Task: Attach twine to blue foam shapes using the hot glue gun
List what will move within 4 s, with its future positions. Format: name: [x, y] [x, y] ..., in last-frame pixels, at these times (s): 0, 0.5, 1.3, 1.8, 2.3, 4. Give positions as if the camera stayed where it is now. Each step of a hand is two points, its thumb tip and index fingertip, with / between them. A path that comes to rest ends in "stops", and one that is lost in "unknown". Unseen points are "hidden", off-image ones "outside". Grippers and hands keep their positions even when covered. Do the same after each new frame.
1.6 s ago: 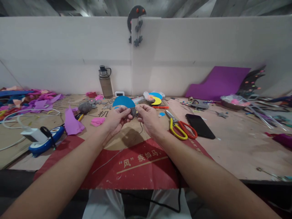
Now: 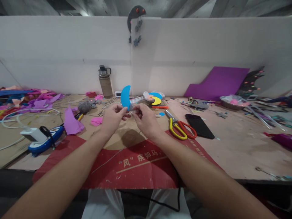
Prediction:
blue foam crescent: [125, 98] [112, 91] [110, 93] [112, 94] [114, 93] [118, 94]
blue hot glue gun: hidden [146, 117] [148, 102] [140, 104] [140, 104] [147, 103]
piece of twine: [140, 131] [124, 128] [123, 123] [123, 125] stops
left hand: [129, 107]/[126, 111] [117, 101]/[114, 101] [116, 101]/[113, 104] [118, 102]/[115, 105] [119, 102]/[116, 105] [122, 104]/[119, 106]
right hand: [134, 113]/[132, 112] [145, 112]/[149, 117] [144, 110]/[144, 103] [137, 114]/[136, 109] [137, 114]/[136, 108] [143, 108]/[143, 104]

